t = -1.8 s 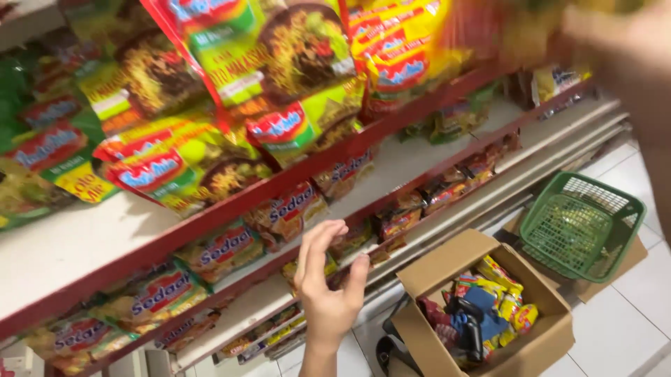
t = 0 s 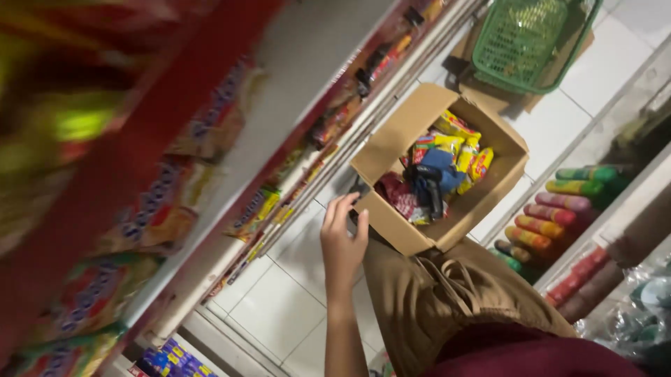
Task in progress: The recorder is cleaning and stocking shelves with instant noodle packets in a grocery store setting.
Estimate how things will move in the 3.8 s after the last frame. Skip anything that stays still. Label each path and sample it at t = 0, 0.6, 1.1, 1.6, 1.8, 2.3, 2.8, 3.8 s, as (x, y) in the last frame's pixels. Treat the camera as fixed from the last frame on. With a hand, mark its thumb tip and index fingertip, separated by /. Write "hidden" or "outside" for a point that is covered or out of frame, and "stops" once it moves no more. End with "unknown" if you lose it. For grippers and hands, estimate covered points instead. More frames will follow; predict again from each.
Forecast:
yellow Indomie noodle packet: (467, 157) (467, 157) (446, 159) (449, 163) (507, 231) (468, 210) (478, 190) (529, 151)
black barcode scanner: (428, 188) (419, 188) (408, 196) (402, 212) (427, 217) (386, 245) (440, 295) (431, 171)
left hand: (366, 212)/(358, 197) (443, 191)/(419, 194) (427, 195)/(413, 191) (424, 209)/(422, 207) (443, 228)/(444, 218) (466, 252)/(430, 231) (483, 335)/(463, 316) (428, 189)/(427, 170)
right hand: (628, 36)/(632, 20) (460, 157)/(456, 142) (435, 166)/(436, 138) (463, 171)/(467, 149) (514, 206)/(516, 194) (525, 240)/(488, 203) (510, 214)/(496, 186) (554, 166)/(543, 155)

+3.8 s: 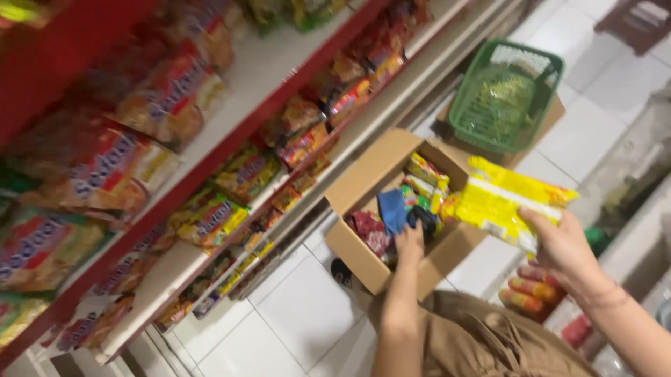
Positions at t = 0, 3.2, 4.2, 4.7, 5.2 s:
black barcode scanner: (421, 222) (392, 227) stops
blue cloth: (392, 209) (392, 209) (401, 203) (402, 209) (397, 223)
left hand: (416, 237)/(416, 219) (358, 259)/(357, 244) (406, 219)/(406, 214) (394, 221)/(391, 211) (371, 230)/(376, 218)

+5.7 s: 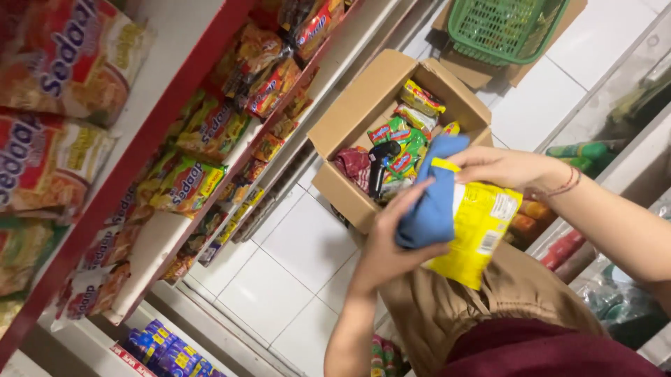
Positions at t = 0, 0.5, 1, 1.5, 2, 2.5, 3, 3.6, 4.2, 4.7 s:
yellow Indomie noodle packet: (474, 228) (437, 217) (455, 171) (419, 184) (412, 174) (405, 176) (393, 182) (391, 191) (383, 183) (432, 185)
blue cloth: (432, 199) (366, 232) (411, 238) (390, 227) (383, 226) (411, 244) (345, 282) (372, 280) (397, 223) (365, 276)
left hand: (438, 240)/(422, 178) (396, 263)/(380, 227) (399, 299)/(404, 263) (410, 250)/(404, 220) (413, 234)/(394, 198) (425, 272)/(436, 249) (372, 296)/(316, 233) (375, 280)/(377, 269) (397, 237)/(396, 219) (379, 282)/(366, 267)
right hand: (459, 178)/(440, 181) (450, 202)/(440, 192) (480, 157)/(465, 152) (434, 199)/(410, 189) (438, 204)/(418, 202) (455, 156)/(407, 147) (442, 153)/(397, 135) (404, 170)/(375, 163) (414, 189)/(382, 165) (486, 163)/(436, 111)

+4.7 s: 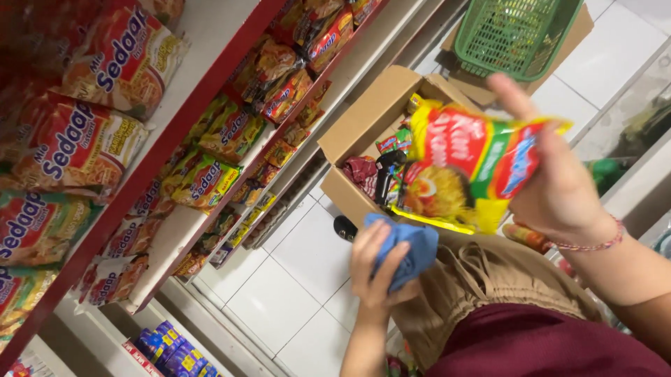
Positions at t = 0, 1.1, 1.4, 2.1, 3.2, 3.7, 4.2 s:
yellow Indomie noodle packet: (472, 168) (422, 177) (490, 140) (502, 184) (467, 142) (509, 134) (474, 163)
blue cloth: (407, 249) (387, 176) (408, 181) (414, 166) stops
maroon checked cloth: (361, 173) (361, 173) (361, 173) (388, 175) (471, 201) (424, 205) (485, 253)
left hand: (418, 257)/(408, 240) (383, 178)/(381, 151) (404, 179)/(406, 160) (390, 163)/(389, 153) (452, 201)/(468, 173) (433, 211)/(429, 193) (478, 255)/(475, 232)
right hand: (544, 126)/(488, 84) (423, 169)/(424, 145) (503, 128)/(511, 107) (520, 172)/(523, 165) (520, 148)/(460, 134) (589, 118)/(536, 93) (483, 166)/(463, 127)

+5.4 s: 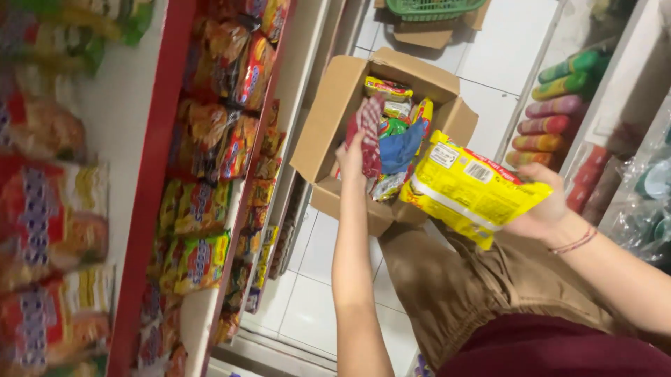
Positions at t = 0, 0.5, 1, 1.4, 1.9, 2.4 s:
yellow Indomie noodle packet: (470, 191) (485, 134) (476, 146) (465, 153) (458, 162) (465, 149)
black barcode scanner: hidden (349, 140) (349, 139) (377, 184) (441, 242) (356, 164)
maroon checked cloth: (368, 134) (388, 113) stops
left hand: (363, 131)/(364, 127) (357, 153)/(342, 158) (364, 157)/(354, 148) (385, 222)/(379, 213) (446, 282)/(436, 259) (373, 175)/(355, 170)
right hand: (522, 165)/(469, 173) (554, 125)/(487, 123) (494, 142)/(485, 127) (496, 141)/(483, 124) (488, 148)/(470, 131) (469, 165)/(471, 125)

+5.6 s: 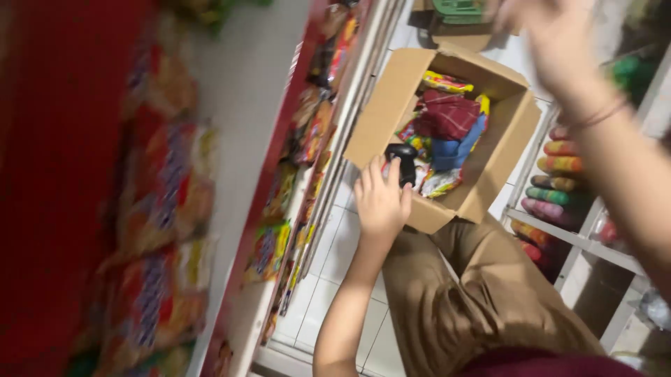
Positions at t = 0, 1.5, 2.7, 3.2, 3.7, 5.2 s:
yellow Indomie noodle packet: (482, 107) (471, 151) outside hidden hidden hidden
left hand: (411, 184)/(395, 157) (456, 153)/(434, 130) outside outside (2, 123)/outside (356, 217)/(330, 193)
right hand: (491, 37)/(490, 35) (483, 134)/(469, 129) (356, 34)/outside unknown

